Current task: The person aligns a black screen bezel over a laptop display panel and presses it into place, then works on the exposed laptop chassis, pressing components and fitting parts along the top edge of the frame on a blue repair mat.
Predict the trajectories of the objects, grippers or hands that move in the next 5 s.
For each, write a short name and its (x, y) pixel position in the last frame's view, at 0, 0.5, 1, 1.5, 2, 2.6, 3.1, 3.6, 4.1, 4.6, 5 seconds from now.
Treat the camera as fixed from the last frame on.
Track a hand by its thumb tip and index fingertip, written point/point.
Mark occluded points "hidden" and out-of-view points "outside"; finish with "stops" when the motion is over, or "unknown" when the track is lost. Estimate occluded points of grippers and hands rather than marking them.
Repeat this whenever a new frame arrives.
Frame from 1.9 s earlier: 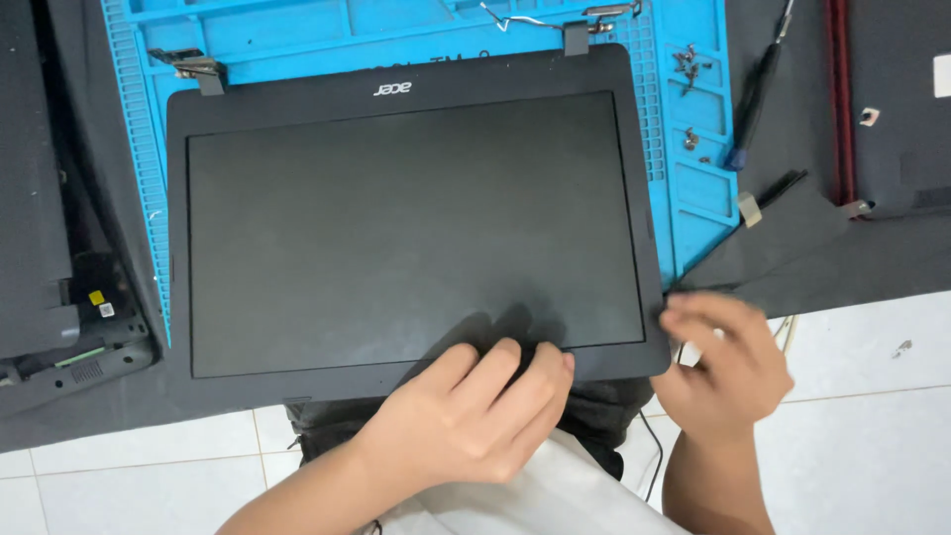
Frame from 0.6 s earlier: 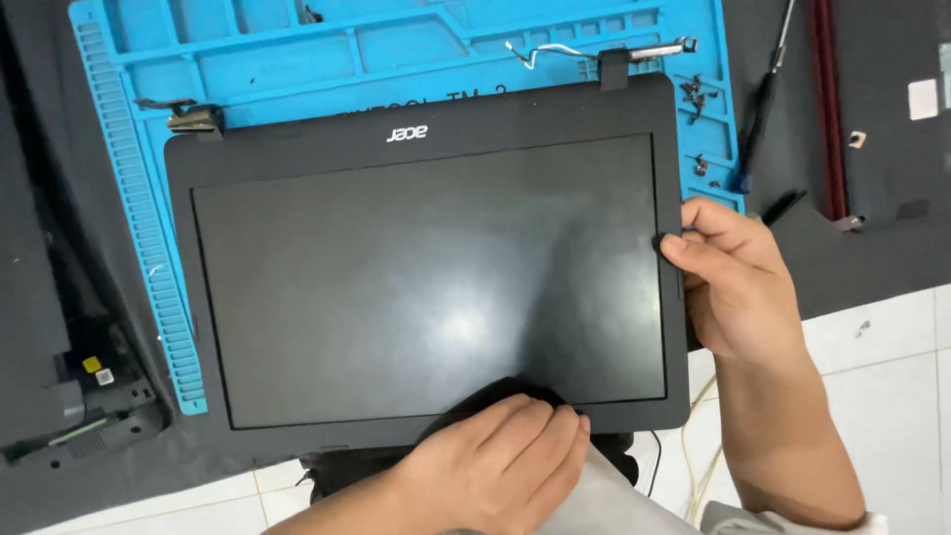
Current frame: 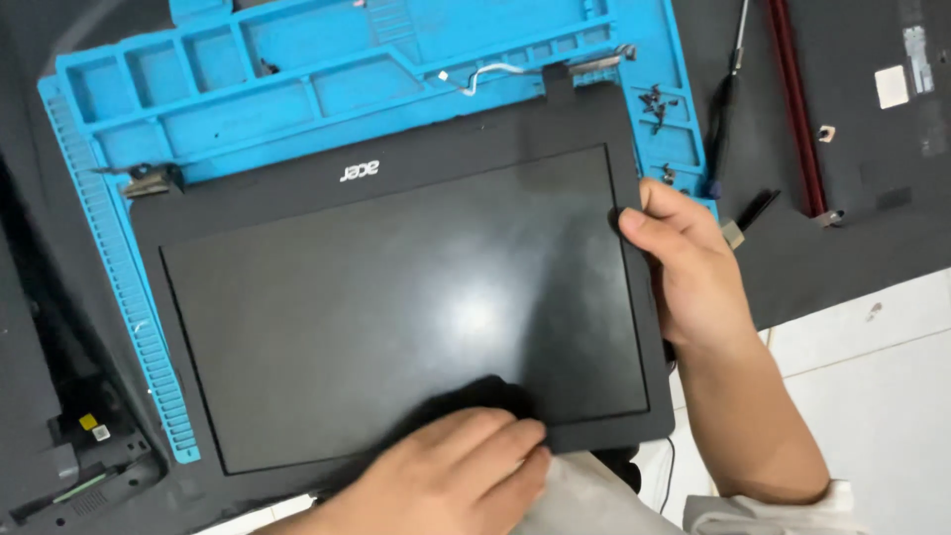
black Acer laptop display with bezel: (409, 309) (412, 303) (407, 325) (391, 334) (387, 333) (383, 320) (391, 336) (404, 322) (407, 327) (407, 316) (415, 316)
left hand: (513, 494)/(529, 451) (517, 127)/outside (560, 154)/(517, 127) (555, 133)/(512, 126) (544, 156)/(523, 139) (525, 135)/(505, 120) (551, 169)/(537, 145) (448, 177)/(438, 160) (400, 166)/(342, 187) (291, 199)/(254, 155) (162, 299)/(73, 244)
right hand: (628, 214)/(614, 219) (598, 230)/(615, 259) (610, 223)/(574, 222) (590, 201)/(596, 231) (576, 111)/(562, 119) (566, 197)/(590, 221) (586, 136)/(590, 160) (594, 131)/(584, 124) (566, 146)/(561, 133) (556, 171)/(552, 95) (561, 168)/(554, 89)

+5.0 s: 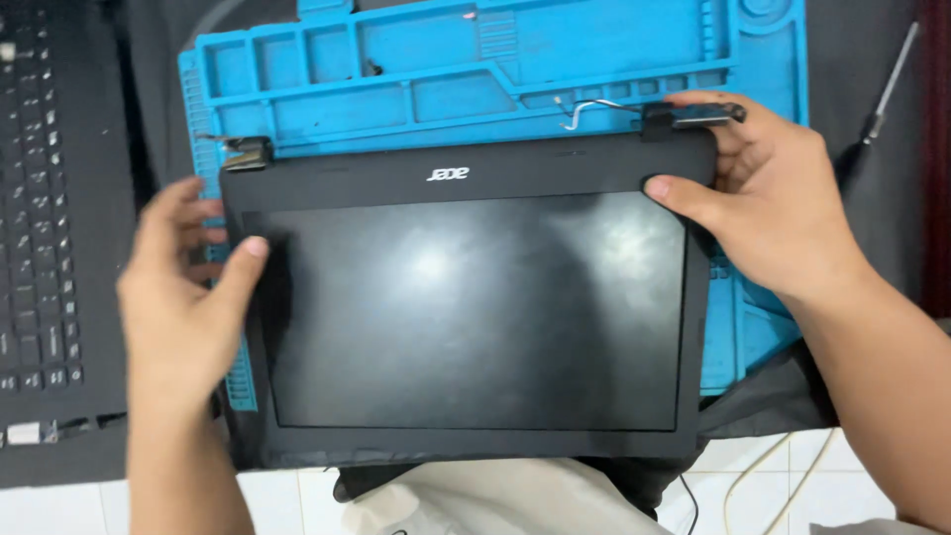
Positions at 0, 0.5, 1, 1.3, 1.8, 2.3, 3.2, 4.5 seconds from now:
black Acer laptop display with bezel: (473, 309) (457, 305) (423, 298) (453, 286) (427, 288) (396, 279) stops
left hand: (259, 246)/(200, 185) (271, 235)/(232, 185) (271, 222)/(241, 197) (261, 223)/(247, 212) (288, 233)/(248, 213) (302, 327)/(265, 289) (290, 351)/(254, 299) (418, 279)/(375, 171)
right hand: (652, 190)/(662, 107) (695, 172)/(760, 56) (650, 220)/(715, 43) (641, 204)/(715, 60) (611, 203)/(625, 177) (613, 206)/(619, 164) (437, 243)/(429, 163) (429, 255)/(440, 166)

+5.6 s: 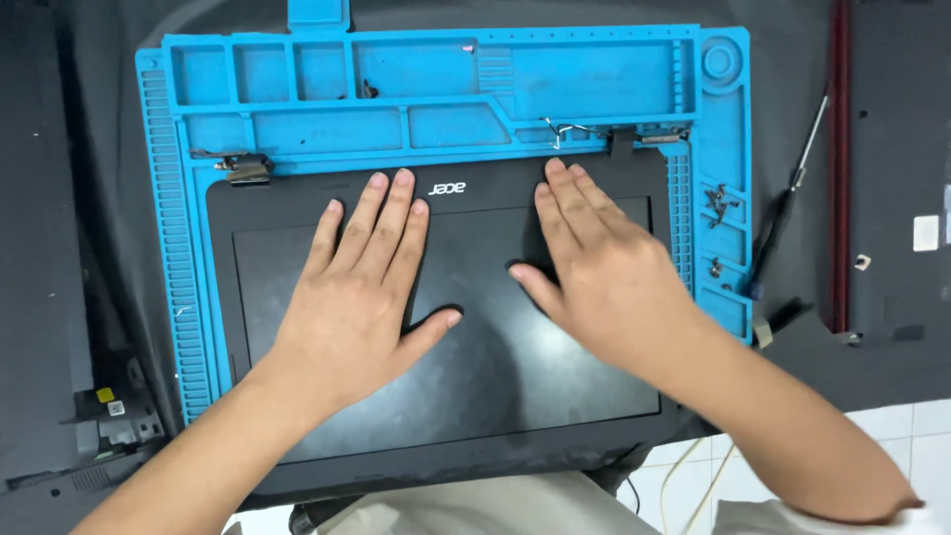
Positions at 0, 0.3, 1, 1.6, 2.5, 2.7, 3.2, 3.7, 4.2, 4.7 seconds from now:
left hand: (453, 316)/(417, 205) (455, 314)/(416, 204) (454, 308)/(420, 192) (459, 297)/(446, 194) (461, 308)/(461, 221) (465, 311)/(468, 225) (466, 316)/(466, 233) (469, 312)/(472, 233) (474, 311)/(478, 231) (473, 311)/(479, 238)
right hand: (521, 273)/(550, 192) (583, 274)/(618, 200) (605, 303)/(655, 230) (615, 349)/(667, 281) (614, 326)/(665, 254) (614, 289)/(666, 220) (631, 271)/(673, 223) (633, 270)/(658, 262) (636, 269)/(668, 308) (631, 274)/(668, 311)

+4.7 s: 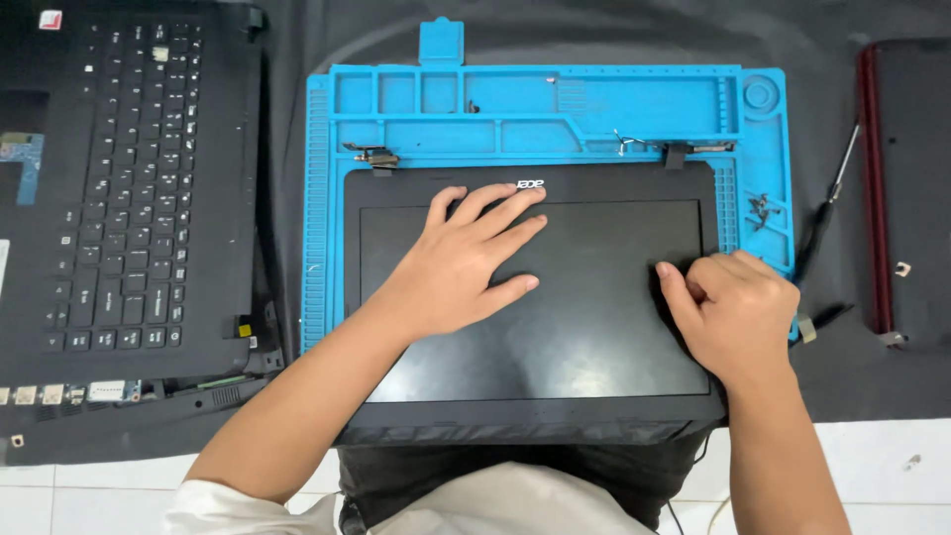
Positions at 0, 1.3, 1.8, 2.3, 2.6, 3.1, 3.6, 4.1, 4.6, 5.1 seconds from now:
black laptop keyboard top case: (119, 193) (119, 193) (119, 193) (119, 193) (119, 193) (119, 193) (119, 193) (119, 193) (82, 190) (39, 185)
left hand: (528, 286)/(536, 223) (527, 278)/(531, 226) (526, 278)/(531, 226) (513, 284)/(521, 221) (499, 316)/(492, 235) (438, 443)/(421, 332) (428, 423)/(404, 365) (314, 390)/(278, 346) (142, 316)/(138, 270) (60, 292)/(54, 270)
right hand: (663, 266)/(697, 298) (666, 268)/(697, 294) (669, 265)/(700, 291) (691, 257)/(714, 265) (753, 234)/(769, 245) (726, 268)/(747, 270) (530, 407)/(534, 349) (560, 378)/(549, 337) (547, 371)/(544, 337) (543, 373)/(541, 339)

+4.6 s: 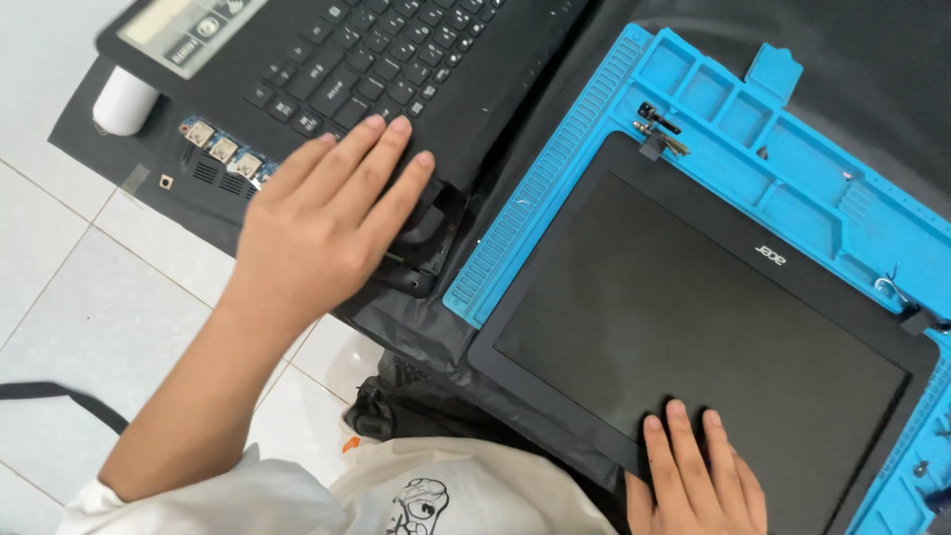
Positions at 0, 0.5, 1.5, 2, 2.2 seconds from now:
black laptop keyboard top case: (342, 52) (336, 30) outside outside outside
left hand: (390, 195)/(419, 154) (391, 139)/(401, 116) (367, 185)/(384, 134) (217, 180)/(233, 104) (161, 189)/(180, 111)
right hand: (640, 455)/(657, 422) (637, 455)/(654, 422) (650, 449)/(674, 414) (648, 437)/(664, 399) (648, 437)/(663, 400)

